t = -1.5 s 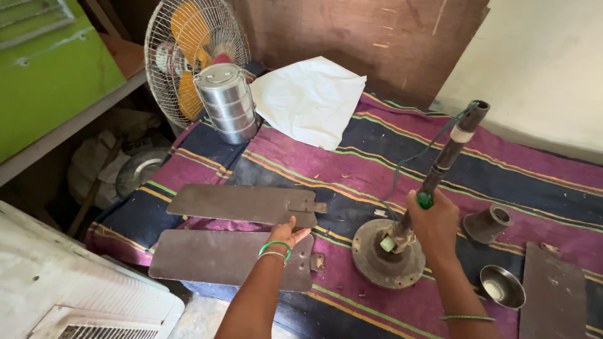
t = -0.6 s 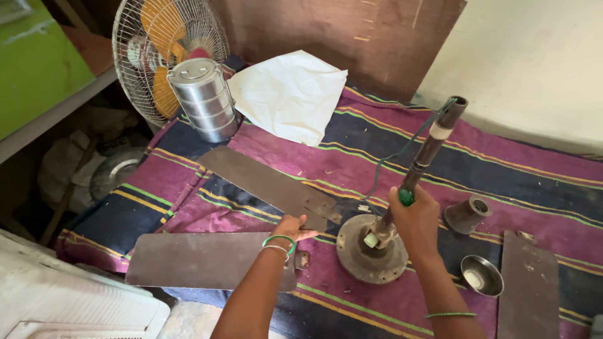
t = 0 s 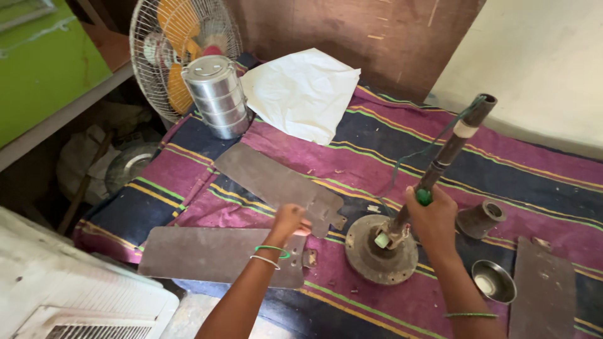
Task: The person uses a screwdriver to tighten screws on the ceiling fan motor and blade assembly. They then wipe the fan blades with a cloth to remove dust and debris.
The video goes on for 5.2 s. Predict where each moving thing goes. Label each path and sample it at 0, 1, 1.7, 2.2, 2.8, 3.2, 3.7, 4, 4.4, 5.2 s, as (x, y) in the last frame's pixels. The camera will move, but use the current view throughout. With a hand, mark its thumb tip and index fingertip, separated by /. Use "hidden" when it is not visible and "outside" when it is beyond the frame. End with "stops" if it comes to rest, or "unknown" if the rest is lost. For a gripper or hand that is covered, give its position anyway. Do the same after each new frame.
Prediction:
ceiling fan motor with downrod: (387, 238) (375, 246) (324, 239) (318, 242) (322, 245) (322, 240) (325, 237) stops
green and yellow screwdriver: (423, 198) (369, 196) (355, 232) (341, 235) (384, 247) (385, 240) (383, 256) (385, 262) (374, 288) (352, 305)
left hand: (303, 209)/(306, 211) (377, 209)/(372, 203) (260, 220)/(266, 223) (260, 223)/(256, 225) (337, 236)/(325, 213) (335, 219)/(321, 202) (341, 208)/(335, 193) stops
right hand: (409, 188)/(415, 192) (359, 198)/(368, 188) (339, 233)/(353, 222) (327, 232)/(352, 231) (378, 224)/(372, 230) (381, 215)/(375, 224) (387, 232)/(378, 249) (392, 247)/(381, 256) (373, 290)/(372, 286) (335, 325)/(347, 310)

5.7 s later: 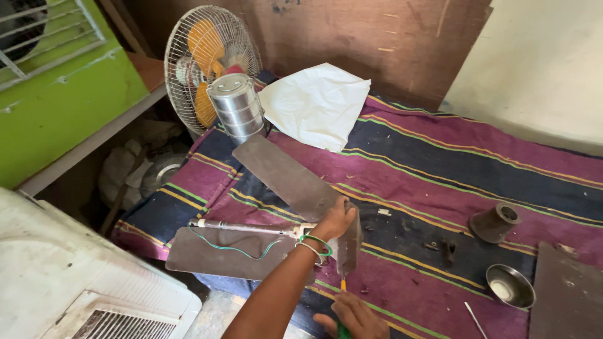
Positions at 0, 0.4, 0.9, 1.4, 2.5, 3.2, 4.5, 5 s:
ceiling fan motor with downrod: (339, 239) (338, 240) (335, 253) (332, 258) (327, 276) (334, 249) (337, 247) (332, 248)
green and yellow screwdriver: (343, 299) (333, 306) (414, 221) (391, 218) (373, 267) (380, 249) (351, 176) (356, 171)
left hand: (353, 209)/(344, 198) (357, 228)/(344, 201) (351, 276)/(334, 220) (343, 299)/(328, 240) (335, 325)/(324, 260) (355, 259)/(333, 221) (353, 267)/(335, 221) (346, 257)/(334, 221)
right hand: (316, 315)/(337, 305) (316, 303)/(327, 310) (417, 208)/(427, 209) (376, 212)/(383, 209) (355, 240)/(355, 249) (364, 220)/(363, 230) (343, 149)/(352, 167) (356, 147)/(360, 163)

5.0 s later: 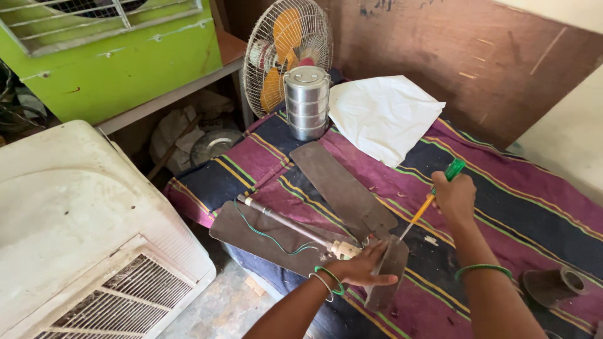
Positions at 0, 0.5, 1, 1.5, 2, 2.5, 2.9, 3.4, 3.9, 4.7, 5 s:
ceiling fan motor with downrod: (379, 268) (379, 264) (381, 255) (380, 256) (378, 265) (381, 255) (386, 258) (386, 256) (389, 259) stops
green and yellow screwdriver: (430, 199) (398, 204) (469, 263) (452, 307) (458, 312) (448, 296) (416, 334) outside outside (387, 335) (385, 330)
left hand: (395, 283)/(385, 240) (391, 273)/(384, 236) (397, 233)/(387, 227) (397, 235)/(386, 234) (383, 280)/(397, 238) (380, 269)/(396, 219) (386, 268)/(399, 220) (385, 265)/(398, 219) (388, 266)/(397, 223) (389, 279)/(401, 222) (409, 273)/(394, 220)
right hand: (437, 174)/(436, 191) (389, 186)/(396, 195) (495, 258)/(480, 258) (480, 295)/(468, 297) (500, 319)/(487, 314) (467, 316)/(466, 313) outside/(421, 331) outside/(408, 338) outside/(407, 335) outside/(393, 338) outside/(393, 332)

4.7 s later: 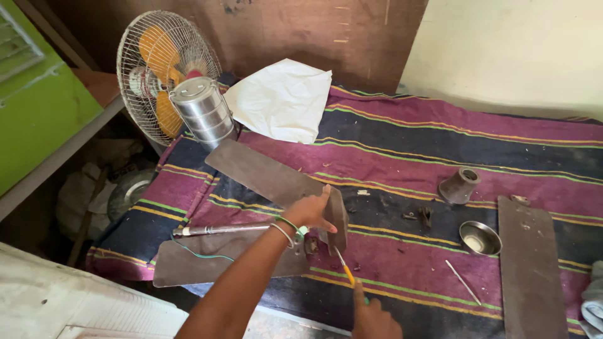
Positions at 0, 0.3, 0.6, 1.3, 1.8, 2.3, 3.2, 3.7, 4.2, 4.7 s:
ceiling fan motor with downrod: (328, 223) (326, 221) (329, 221) (321, 216) (320, 215) (317, 222) (343, 221) (350, 217) (368, 220) (373, 227)
green and yellow screwdriver: (352, 282) (349, 278) (366, 280) (352, 199) (345, 192) (336, 187) (377, 200) (386, 194) (403, 208) (404, 224)
left hand: (334, 234)/(326, 182) (347, 221)/(320, 183) (345, 211)/(322, 181) (336, 201)/(316, 180) (326, 191)/(313, 178) (302, 218)/(302, 209) (318, 204)/(319, 209) (332, 199)/(332, 205) (368, 201)/(365, 209) (384, 197)/(376, 205)
right hand: (362, 309)/(357, 281) (359, 309)/(356, 276) (375, 295)/(373, 273) (346, 218)/(347, 216) (338, 212)/(344, 212) (312, 206)/(344, 196) (371, 210)/(374, 209) (375, 206)/(379, 201) (396, 218)/(400, 217) (397, 231)/(405, 233)

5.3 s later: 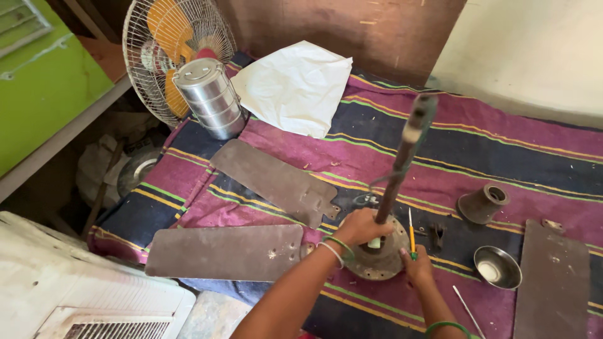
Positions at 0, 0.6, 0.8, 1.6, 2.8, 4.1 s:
ceiling fan motor with downrod: (376, 241) (373, 239) (372, 239) (383, 241) (365, 232) (303, 232)
green and yellow screwdriver: (412, 241) (410, 244) (408, 245) (413, 249) (405, 243) (330, 207)
left hand: (391, 229)/(383, 227) (390, 235)/(386, 235) (380, 248)/(371, 215) (350, 255)/(337, 233) (358, 204)/(353, 205) (294, 229)/(286, 230)
right hand: (401, 250)/(410, 251) (397, 252)/(406, 257) (398, 253)/(406, 257) (401, 256)/(408, 257) (394, 250)/(403, 256) (336, 227)/(341, 228)

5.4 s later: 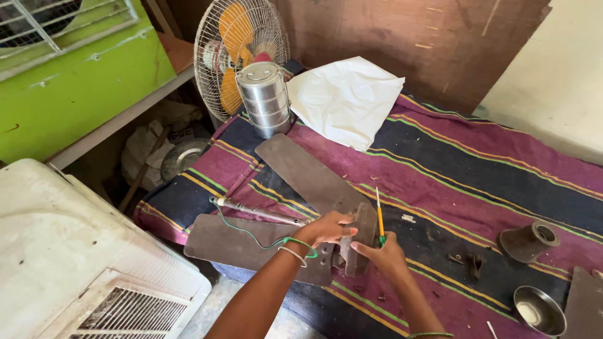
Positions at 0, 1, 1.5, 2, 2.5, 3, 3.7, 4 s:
ceiling fan motor with downrod: (349, 236) (353, 237) (352, 236) (351, 236) (353, 232) (355, 234) (371, 241) (379, 243)
green and yellow screwdriver: (381, 223) (383, 218) (382, 221) (383, 222) (380, 205) (387, 210) (411, 223) (423, 231)
left hand: (358, 230)/(358, 216) (359, 235)/(360, 215) (365, 235)/(354, 234) (357, 219)/(346, 230) (346, 213)/(348, 225) (352, 241)/(359, 241) (377, 252)/(368, 242) (390, 259)/(374, 240)
right hand: (355, 246)/(382, 236) (359, 241)/(375, 232) (358, 241)/(374, 235) (358, 242)/(378, 235) (354, 230)/(384, 223) (359, 232)/(391, 228) (389, 244)/(403, 237) (403, 248)/(413, 249)

